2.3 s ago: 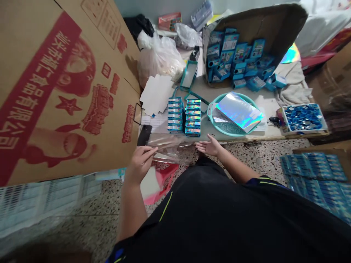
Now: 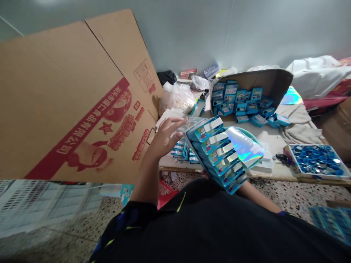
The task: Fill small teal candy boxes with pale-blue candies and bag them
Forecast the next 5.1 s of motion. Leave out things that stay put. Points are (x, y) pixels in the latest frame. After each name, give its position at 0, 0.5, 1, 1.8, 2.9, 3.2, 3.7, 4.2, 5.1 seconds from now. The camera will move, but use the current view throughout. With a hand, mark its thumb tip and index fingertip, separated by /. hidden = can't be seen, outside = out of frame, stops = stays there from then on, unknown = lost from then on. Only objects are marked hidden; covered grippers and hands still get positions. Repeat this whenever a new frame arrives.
teal candy display pack: hidden (197, 157) (193, 162) (198, 166) (203, 157) (201, 159) (206, 157) (212, 153) (207, 138)
clear plastic bag: (186, 126) (185, 122) (181, 126) (181, 124) (183, 116) (184, 122) (190, 127) (199, 127) (197, 125)
left hand: (182, 134)/(187, 120) (172, 133)/(183, 125) (168, 131)/(177, 126) (176, 133)/(174, 130) (181, 136)/(179, 137) (177, 139)/(174, 142) (186, 139)/(185, 138) (197, 132)/(197, 132) unknown

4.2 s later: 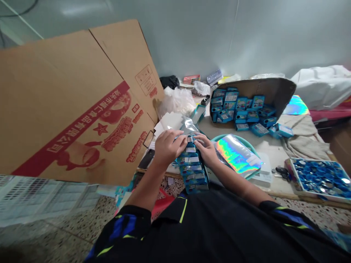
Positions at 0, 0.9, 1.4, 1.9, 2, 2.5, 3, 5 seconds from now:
teal candy display pack: (192, 167) (189, 146) (188, 138) (195, 156) (195, 157) (193, 163) (194, 160) (191, 165)
clear plastic bag: (190, 135) (188, 131) (187, 129) (196, 134) (195, 134) (189, 149) (192, 156) (191, 166)

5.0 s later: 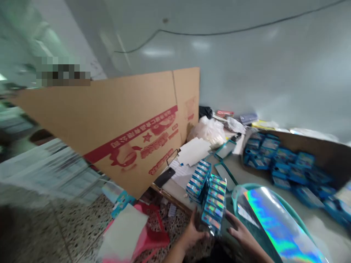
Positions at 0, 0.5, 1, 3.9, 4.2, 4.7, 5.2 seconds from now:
teal candy display pack: (214, 203) (217, 206) (211, 208) (188, 180) stops
clear plastic bag: (214, 205) (217, 208) (211, 208) (189, 179) stops
clear plastic bag: hidden hidden hidden (133, 232) (137, 230) (137, 230) (139, 229)
left hand: (208, 241)/(203, 203) (217, 245)/(208, 220) (201, 236)/(189, 212) (140, 249)/(141, 245) (147, 247)/(145, 244) (149, 246)/(148, 245) (154, 242)/(155, 243)
right hand: (225, 229)/(221, 210) (224, 186)/(222, 187) (224, 193)/(225, 193) outside outside outside outside

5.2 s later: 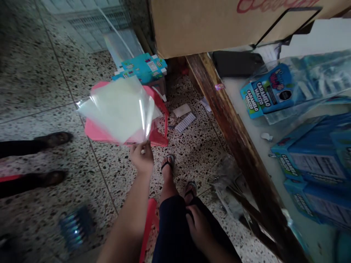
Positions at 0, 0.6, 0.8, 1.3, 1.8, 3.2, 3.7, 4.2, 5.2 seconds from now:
clear plastic bag: (129, 111) (140, 114) (145, 120) (139, 116) (154, 128) (195, 199) (161, 117) hidden hidden
clear plastic bag: hidden (132, 109) (133, 112) (124, 111) (75, 99) (69, 48) (114, 100) stops
left hand: (147, 140)/(148, 142) (135, 124)/(130, 126) (127, 122)/(122, 128) (110, 120)/(110, 126) (74, 119)/(77, 123) (68, 80)/(78, 83) (122, 117)/(149, 111) unknown
right hand: (188, 214)/(184, 209) (192, 218)/(188, 219) (192, 219)/(189, 221) (174, 160)/(178, 157) (172, 138)/(174, 137) (199, 199)/(205, 197) (178, 197)/(191, 191) unknown

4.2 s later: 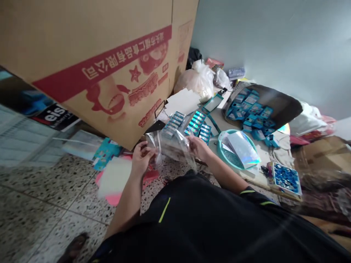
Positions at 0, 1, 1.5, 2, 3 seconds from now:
clear plastic bag: (171, 148) (182, 143) (178, 152) (173, 146) (162, 147)
left hand: (154, 150)/(148, 147) (177, 151)/(176, 151) (194, 164)/(192, 160) (179, 152)/(181, 148) (152, 146)/(155, 145)
right hand: (188, 137)/(187, 143) (191, 147)/(188, 141) (170, 143)/(165, 149) (177, 160)/(175, 160) (196, 137)/(187, 132)

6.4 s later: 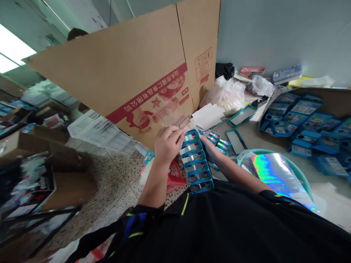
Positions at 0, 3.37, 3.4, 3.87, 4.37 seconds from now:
teal candy display pack: (196, 162) (205, 170) (206, 170) (207, 162) (212, 149)
clear plastic bag: (178, 123) (203, 149) (204, 149) (207, 151) (214, 143)
right hand: (197, 135)/(191, 136) (215, 152)/(211, 143) (216, 153)/(212, 144) (216, 162)/(212, 152) (216, 150)/(218, 145)

